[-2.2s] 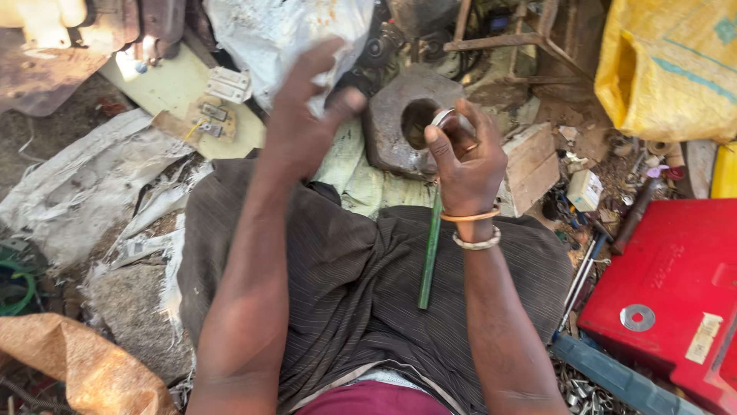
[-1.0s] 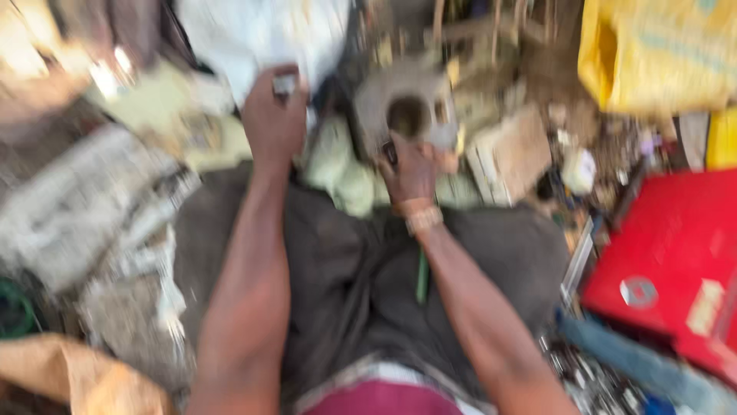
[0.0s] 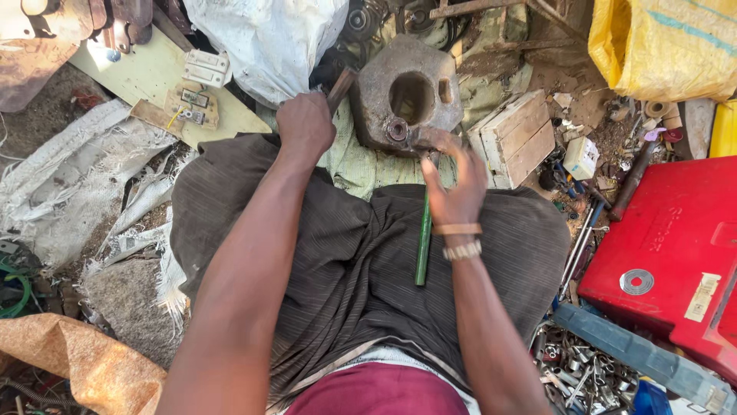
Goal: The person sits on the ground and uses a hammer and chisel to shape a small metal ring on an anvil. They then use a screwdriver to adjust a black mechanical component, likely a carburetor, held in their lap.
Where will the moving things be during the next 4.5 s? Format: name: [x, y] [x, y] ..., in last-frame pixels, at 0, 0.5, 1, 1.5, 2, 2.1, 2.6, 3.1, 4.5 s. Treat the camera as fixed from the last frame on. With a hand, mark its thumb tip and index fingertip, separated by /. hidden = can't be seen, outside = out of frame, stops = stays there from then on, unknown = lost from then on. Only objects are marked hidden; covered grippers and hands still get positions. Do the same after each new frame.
green-handled hammer: [427, 205] [434, 197] [437, 196] [436, 194] [435, 197] [441, 199] [525, 161] [524, 171] [688, 236]
flat steel chisel: [329, 101] [415, 85] [415, 91] [413, 92] [414, 98] [408, 101] [429, 107] [429, 119] [411, 118]
left hand: [319, 112]/[317, 110] [414, 96]/[405, 73] [413, 103]/[402, 91] [413, 106]/[400, 95] [418, 109]/[405, 100] [419, 111]/[406, 106] [424, 120]/[413, 110] [424, 121]/[421, 109] [411, 120]/[406, 109]
right hand: [420, 162]/[451, 140] [418, 180]/[417, 182] [419, 183]/[415, 181] [420, 181]/[415, 178] [434, 175]/[414, 179] [435, 175]/[420, 174] [520, 164]/[513, 149] [515, 174]/[522, 158] [575, 181]/[574, 183]

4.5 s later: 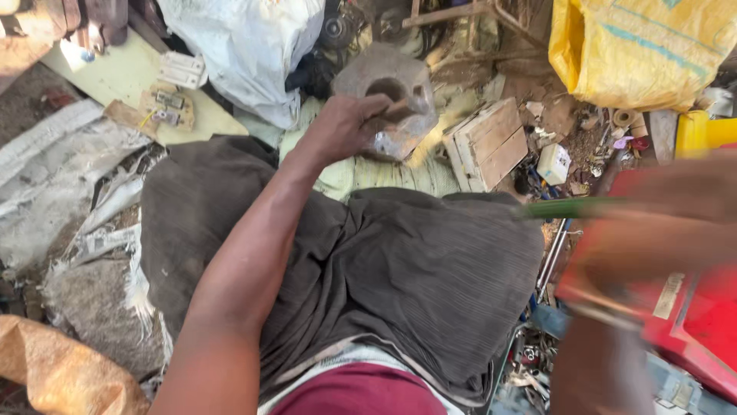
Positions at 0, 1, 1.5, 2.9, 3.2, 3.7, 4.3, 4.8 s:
green-handled hammer: [639, 207] [410, 190] [378, 179] [424, 188] [469, 174] [594, 143] [587, 169] [617, 167]
flat steel chisel: [389, 116] [328, 79] [291, 61] [345, 128] [344, 127] [330, 130] stops
left hand: [390, 119]/[385, 109] [327, 80]/[331, 83] [318, 72]/[320, 80] [329, 141]/[323, 133] stops
right hand: [541, 167]/[542, 170] [386, 187]/[427, 149] [361, 146]/[386, 114] [424, 172]/[409, 186] [444, 201]/[467, 177] [527, 187]/[537, 158] [493, 199]/[500, 184] [473, 186]/[475, 180]

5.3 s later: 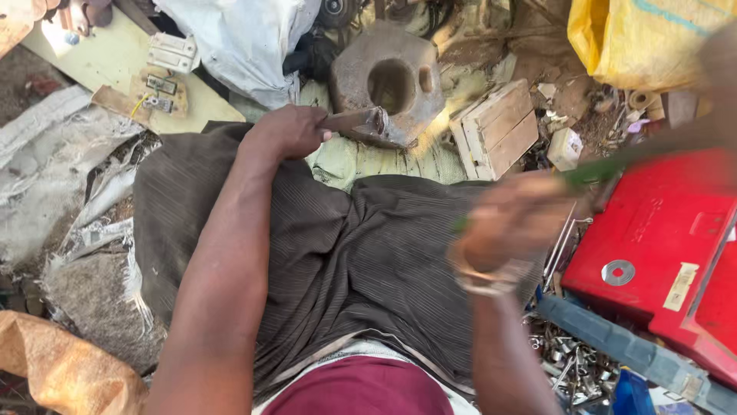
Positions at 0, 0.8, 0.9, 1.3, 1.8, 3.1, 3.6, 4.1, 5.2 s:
green-handled hammer: [616, 165] [437, 184] [427, 176] [430, 180] [420, 185] [440, 195] stops
flat steel chisel: [332, 122] [304, 122] [305, 139] stops
small metal ring: [379, 120] [379, 120] [379, 120] [378, 164] [414, 128] [403, 111] [447, 151] [506, 204] [428, 136]
left hand: [327, 131]/[319, 121] [302, 108]/[302, 104] [329, 137]/[330, 134] [363, 181]/[371, 157] [397, 154]/[412, 115] [304, 17]/outside unknown
right hand: [506, 173]/[500, 171] [440, 179]/[425, 171] [429, 179]/[417, 172] [423, 180]/[416, 173] [434, 165]/[435, 152] [374, 120]/[400, 87] [659, 154]/outside [467, 198]/[489, 137] [390, 133]/[417, 104]

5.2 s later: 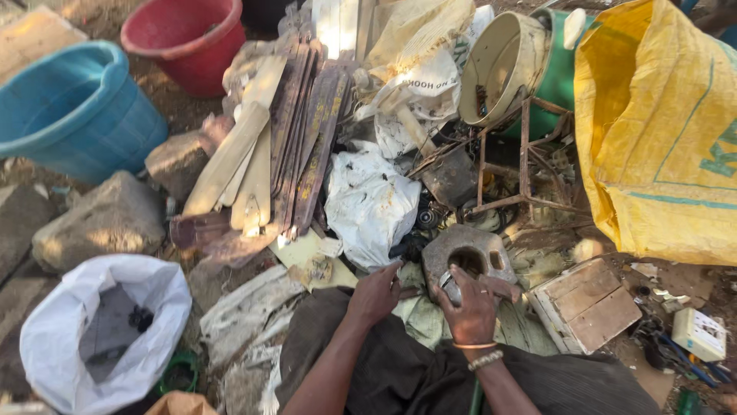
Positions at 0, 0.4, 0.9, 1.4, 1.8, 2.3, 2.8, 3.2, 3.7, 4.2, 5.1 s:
green-handled hammer: [484, 346] [484, 346] [484, 346] [484, 346] [484, 346] [484, 346] [484, 346] [487, 333] [486, 326] [489, 331] [493, 341]
flat steel chisel: [397, 295] [397, 295] [397, 295] [397, 295] [397, 295] [397, 295] [397, 295] [397, 295] [397, 295] [397, 287] [406, 269]
small metal ring: [450, 285] [448, 291] [447, 288] [453, 292] [454, 281] [441, 268] [437, 271] [422, 264] [452, 279] [456, 285] [456, 285]
left hand: [400, 280]/[401, 257] [396, 284]/[399, 262] [395, 281]/[397, 260] [402, 278]/[404, 253] [425, 268]/[429, 265] [427, 273]/[435, 257] [429, 283]/[435, 258] [430, 275]/[425, 256] [454, 292]/[448, 264] [438, 279]/[426, 264] [410, 274]/[408, 266]
right hand: [437, 287]/[455, 266] [441, 300]/[454, 273] [435, 294]/[455, 279] [436, 287]/[456, 266] [438, 289]/[460, 265] [427, 287]/[449, 258] [480, 316]/[512, 294] [474, 324]/[478, 322] [468, 318]/[472, 319] [475, 324]/[475, 327] [477, 338]/[495, 329]

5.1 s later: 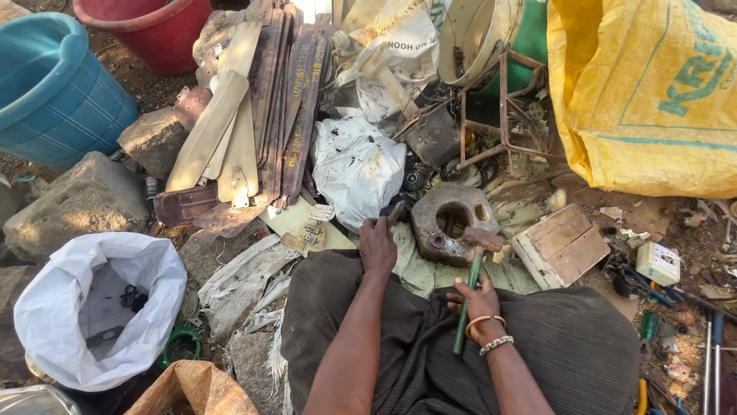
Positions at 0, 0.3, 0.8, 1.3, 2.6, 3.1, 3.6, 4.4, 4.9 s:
green-handled hammer: [473, 280] [466, 273] [443, 230] [432, 224] [488, 257] [487, 257] [485, 259] [439, 224] [423, 220]
flat steel chisel: [388, 225] [384, 211] [392, 196] [424, 197] [406, 244] [390, 217] [386, 222] [417, 191] [426, 191]
left hand: [392, 228]/[389, 222] [392, 212]/[388, 211] [400, 200]/[403, 197] [435, 207]/[435, 196] [414, 240]/[423, 246] [407, 220]/[409, 221] [399, 209]/[396, 219] [425, 195]/[433, 189] [440, 195]/[448, 189]
right hand: [459, 279]/[475, 272] [460, 278]/[479, 270] [482, 271]/[471, 270] [470, 277]/[463, 274] [477, 272]/[471, 273] [473, 273]/[470, 271] [474, 275]/[471, 275] [467, 274]/[466, 273] [466, 272]/[467, 270]

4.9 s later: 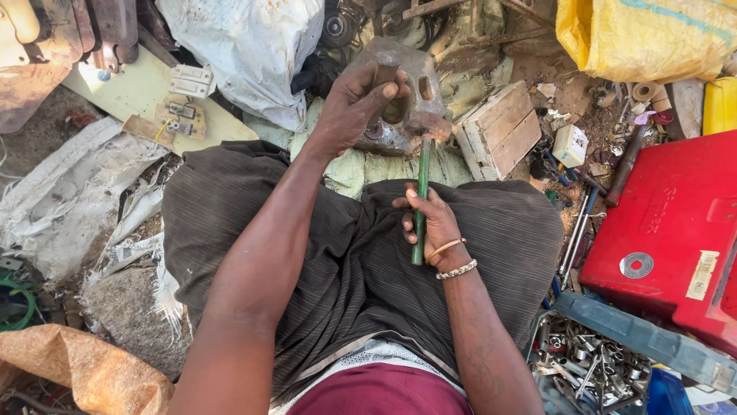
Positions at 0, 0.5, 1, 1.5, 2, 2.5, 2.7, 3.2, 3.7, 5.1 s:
green-handled hammer: [423, 179] [423, 178] [577, 132] [668, 121] [552, 140] [482, 136] [610, 125] [509, 145] [716, 199] [451, 175]
flat steel chisel: [382, 90] [387, 98] [392, 109] [395, 105] [396, 117] [400, 129] [407, 121] [388, 102] [385, 100] [315, 85]
left hand: [393, 90]/[402, 79] [399, 100]/[409, 94] [407, 118]/[416, 112] [406, 119]/[408, 112] [400, 114]/[409, 103] [416, 149]/[429, 137] [416, 146]/[425, 131] [398, 105]/[400, 89] [394, 107]/[401, 97] [323, 90]/[311, 93]
right hand: [413, 193]/[409, 186] [428, 184]/[411, 185] [537, 184]/[534, 163] [596, 193]/[575, 202] [529, 190]/[516, 189] [486, 183]/[493, 202] [589, 185]/[565, 182] [497, 181]/[481, 181] [638, 175]/[608, 187] [468, 178]/[448, 200]

